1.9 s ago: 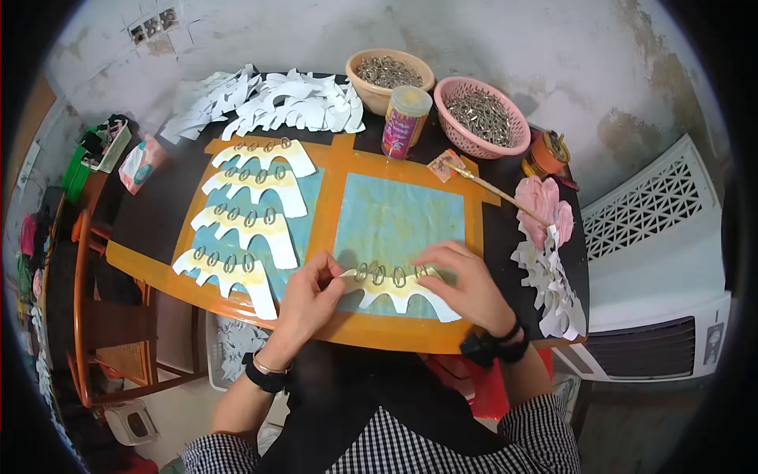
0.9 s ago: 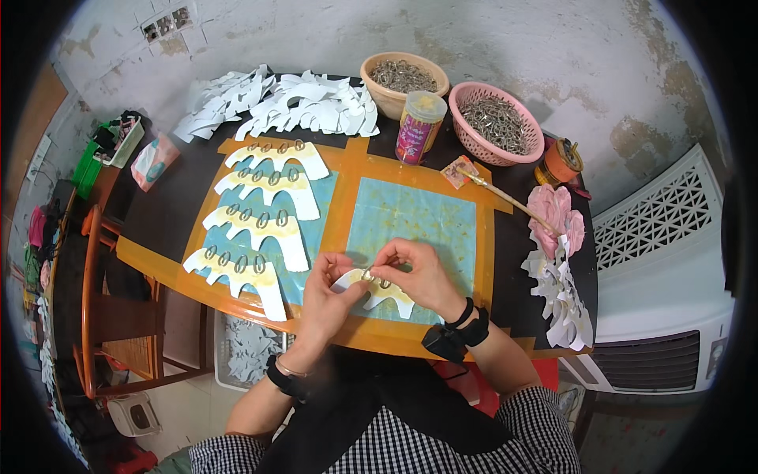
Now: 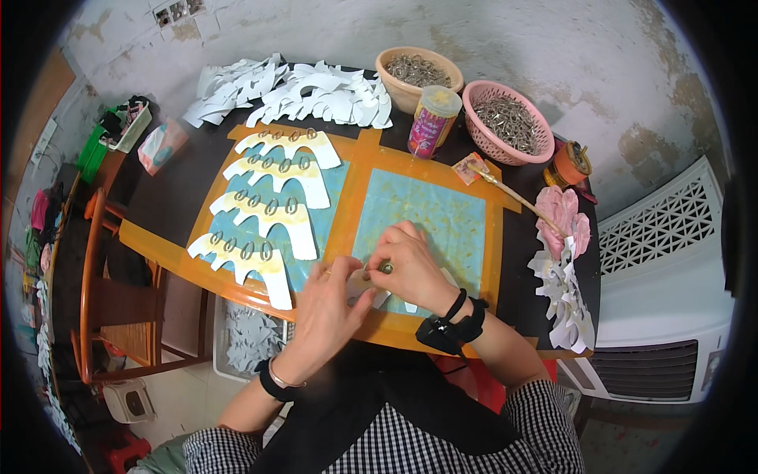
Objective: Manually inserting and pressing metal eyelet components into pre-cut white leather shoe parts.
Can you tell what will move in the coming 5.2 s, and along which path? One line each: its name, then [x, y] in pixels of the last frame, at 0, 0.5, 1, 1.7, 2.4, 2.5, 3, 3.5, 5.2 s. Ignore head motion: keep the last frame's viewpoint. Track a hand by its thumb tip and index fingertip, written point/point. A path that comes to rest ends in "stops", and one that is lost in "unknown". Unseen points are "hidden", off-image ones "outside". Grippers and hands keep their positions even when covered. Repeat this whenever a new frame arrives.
left hand: [364, 294]/[356, 267] [358, 288]/[361, 255] [361, 286]/[360, 281] [362, 286]/[360, 279] [363, 285]/[362, 280] [362, 285]/[361, 280] [364, 286]/[362, 282] [364, 287]/[362, 282] [353, 302]/[366, 287]
right hand: [373, 274]/[375, 271] [369, 279]/[372, 275] [381, 272]/[376, 264] [378, 283]/[379, 278] [380, 276]/[376, 272] [379, 275]/[376, 272] [385, 285]/[383, 279] [386, 282]/[387, 279] [385, 293]/[383, 285]

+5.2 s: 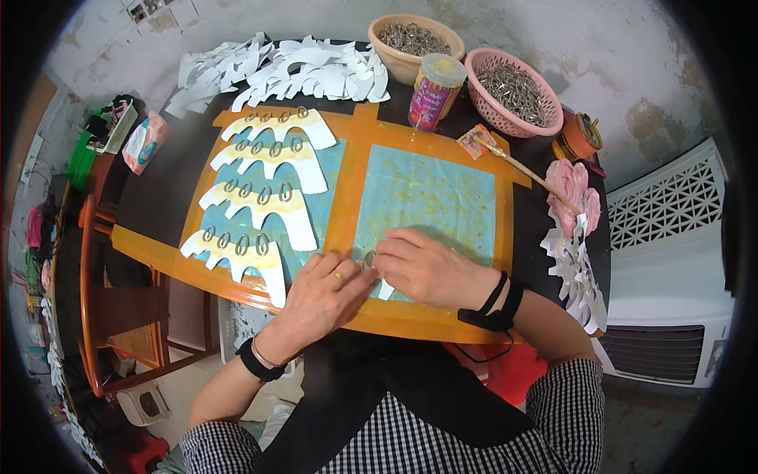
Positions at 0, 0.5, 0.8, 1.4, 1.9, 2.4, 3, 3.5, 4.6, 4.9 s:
left hand: [360, 289]/[373, 274] [357, 296]/[369, 280] [350, 281]/[362, 267] [361, 265]/[362, 264] [342, 288]/[360, 273] [346, 265]/[361, 260] [346, 271]/[359, 266] [331, 275]/[348, 266] [332, 290]/[349, 273] [348, 282]/[359, 272]
right hand: [393, 280]/[391, 271] [390, 284]/[384, 273] [394, 288]/[381, 274] [395, 286]/[373, 270] [394, 293]/[384, 282] [395, 293]/[370, 267] [393, 298]/[374, 271] [390, 297]/[377, 280] [390, 285]/[378, 270] [391, 275]/[382, 268]

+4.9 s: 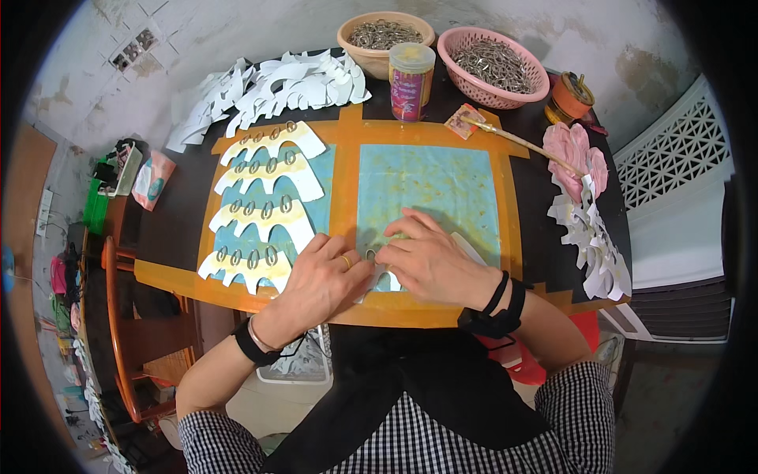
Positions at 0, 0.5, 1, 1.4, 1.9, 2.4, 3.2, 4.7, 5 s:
white leather shoe part with metal eyelets: [397, 270] [394, 269] [397, 269] [400, 269] [398, 269] [399, 271] [399, 272] [423, 250] [422, 252]
left hand: [359, 281]/[368, 270] [364, 278]/[369, 263] [363, 281]/[371, 265] [359, 291]/[367, 274] [384, 318]/[370, 276] [391, 328]/[375, 280] [376, 296]/[360, 266] [403, 241]/[385, 221] [404, 246]/[384, 225]
right hand: [399, 268]/[388, 262] [389, 269]/[389, 265] [393, 271]/[397, 272] [395, 276]/[397, 276] [399, 296]/[391, 274] [404, 291]/[393, 274] [404, 292]/[394, 275] [400, 232]/[394, 231] [402, 237]/[393, 237]

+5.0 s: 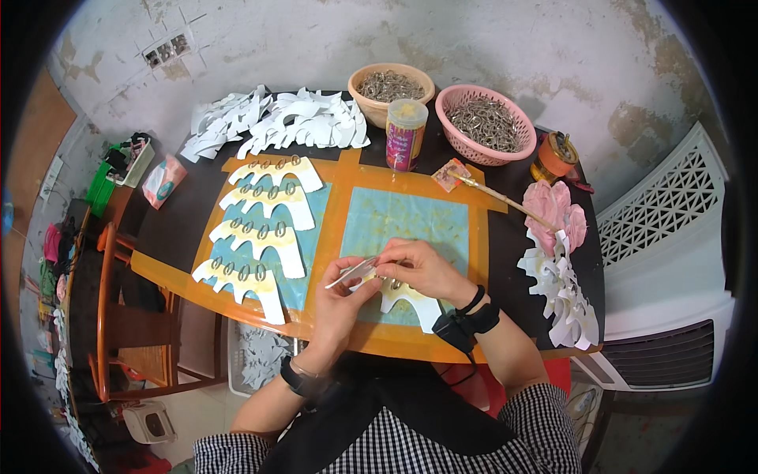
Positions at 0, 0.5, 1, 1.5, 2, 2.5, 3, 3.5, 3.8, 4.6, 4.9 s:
white leather shoe part with metal eyelets: [394, 289] [394, 288] [394, 290] [382, 289] [377, 295] [373, 307] [368, 308] [379, 310] stops
left hand: [379, 281]/[364, 260] [369, 282]/[356, 264] [375, 279]/[351, 254] [366, 282]/[335, 257] [363, 293]/[326, 260] [355, 309]/[352, 275] [356, 311]/[360, 290] [361, 308]/[362, 302] stops
right hand: [378, 273]/[371, 272] [380, 264]/[375, 262] [376, 266]/[374, 264] [377, 272]/[383, 267] [370, 283]/[373, 279] [366, 300]/[372, 298] [374, 309]/[377, 304] [380, 301]/[374, 295] [376, 299]/[377, 298] stops

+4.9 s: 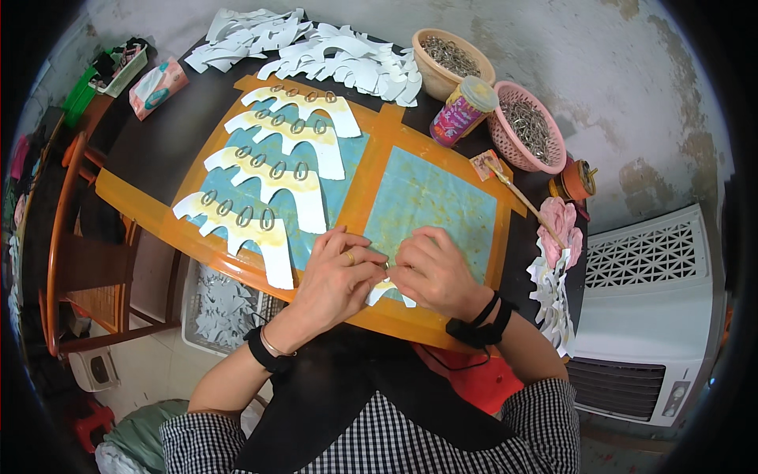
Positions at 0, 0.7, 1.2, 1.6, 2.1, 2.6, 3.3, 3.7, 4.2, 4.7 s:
left hand: [378, 279]/[381, 271] [379, 279]/[379, 272] [379, 280]/[380, 276] [378, 280]/[378, 276] [365, 286]/[377, 278] [356, 282]/[370, 273] [366, 271]/[368, 265] [349, 287]/[364, 272] [358, 283]/[368, 266] [352, 287]/[366, 276]
right hand: [400, 279]/[403, 276] [405, 285]/[400, 281] [406, 289]/[407, 282] [407, 290]/[411, 289] [403, 289]/[401, 285] [395, 290]/[385, 283] [393, 294]/[384, 285] [400, 295]/[397, 289] [397, 298]/[383, 282] [399, 298]/[389, 289]

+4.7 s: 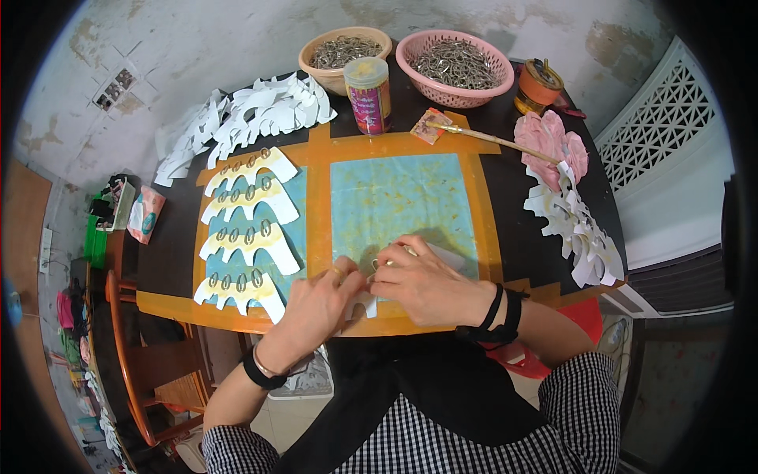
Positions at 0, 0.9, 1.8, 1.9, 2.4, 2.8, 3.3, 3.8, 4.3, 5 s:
left hand: [353, 303]/[358, 288] [354, 297]/[359, 287] [355, 301]/[359, 291] [356, 301]/[359, 291] [360, 313]/[358, 296] [357, 317]/[359, 298] [353, 322]/[357, 305] [347, 327]/[357, 309] [350, 322]/[352, 312] [354, 334]/[361, 313]
right hand: [396, 297]/[382, 293] [398, 299]/[373, 292] [399, 299]/[375, 294] [399, 299]/[375, 294] [397, 296]/[377, 291] [394, 298]/[380, 294] [394, 301]/[381, 294] [391, 310]/[381, 294] [395, 312]/[385, 295] [396, 302]/[381, 291]

